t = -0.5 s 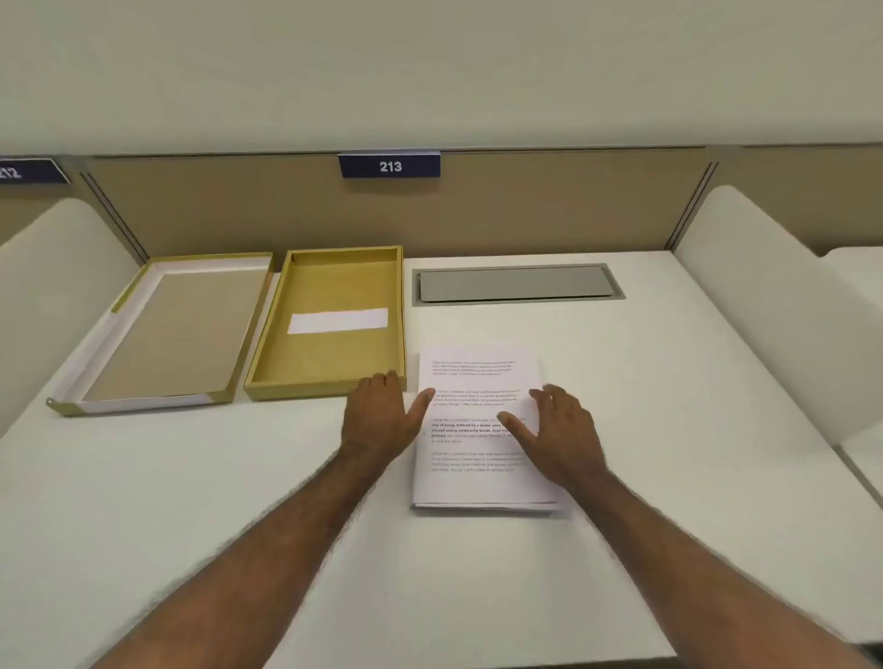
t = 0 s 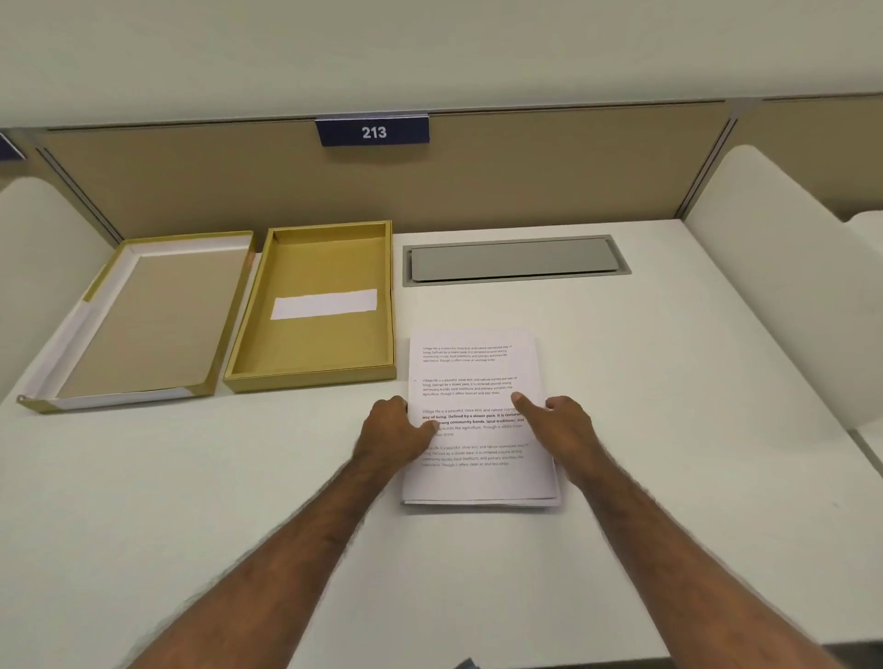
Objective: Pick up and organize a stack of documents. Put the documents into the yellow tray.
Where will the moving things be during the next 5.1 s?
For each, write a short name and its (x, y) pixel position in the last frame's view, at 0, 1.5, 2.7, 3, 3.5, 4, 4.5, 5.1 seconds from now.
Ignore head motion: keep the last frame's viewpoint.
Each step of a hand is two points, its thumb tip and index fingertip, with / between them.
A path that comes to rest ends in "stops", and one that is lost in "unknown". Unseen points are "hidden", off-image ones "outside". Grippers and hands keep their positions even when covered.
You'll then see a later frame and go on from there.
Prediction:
stack of printed white documents: (479, 418) (490, 338) (501, 358) (500, 362) (500, 345) (492, 348) (496, 360) (497, 355)
left hand: (434, 422)/(405, 418) (438, 332)/(433, 328) (461, 369)/(427, 317) (460, 378)/(425, 325) (449, 395)/(438, 360) (443, 409)/(441, 381) (453, 395)/(434, 354) (445, 375)/(437, 325)
right hand: (516, 393)/(535, 417) (546, 355)/(537, 331) (549, 367)/(557, 333) (538, 374)/(554, 343) (536, 385)/(535, 366) (536, 408)/(530, 387) (537, 418)/(529, 398) (551, 365)/(552, 333)

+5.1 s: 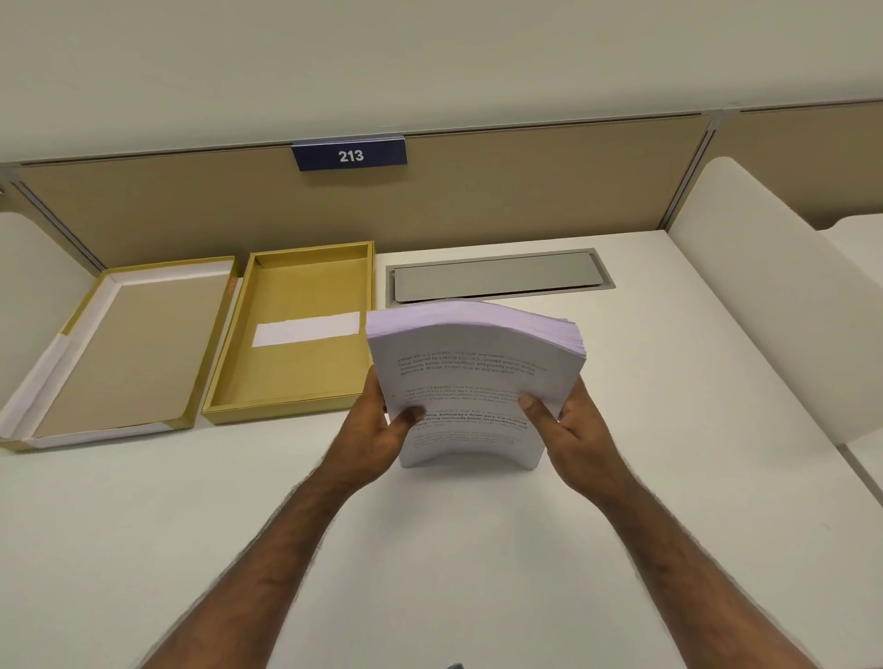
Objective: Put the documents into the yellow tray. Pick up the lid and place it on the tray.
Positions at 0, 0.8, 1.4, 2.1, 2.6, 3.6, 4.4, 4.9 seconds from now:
stack of printed white documents: (472, 385) (468, 386) (305, 323) (305, 323) (294, 329) stops
yellow box lid with white label: (132, 352) (132, 352) (132, 352) (132, 352) (132, 352) (133, 352) (91, 312) (221, 303)
left hand: (420, 406)/(408, 357) (404, 439)/(399, 418) (255, 364)/(259, 363) (266, 350)/(260, 346) (199, 335)/(204, 343) (55, 454)/(72, 449) (91, 373)/(84, 364) (203, 388)/(176, 331)
right hand: (527, 395)/(528, 360) (519, 437)/(516, 416) (357, 351)/(356, 341) (342, 343)/(360, 338) (331, 334)/(360, 330) (114, 445)/(103, 422) (82, 325)/(84, 333) (203, 275)/(239, 267)

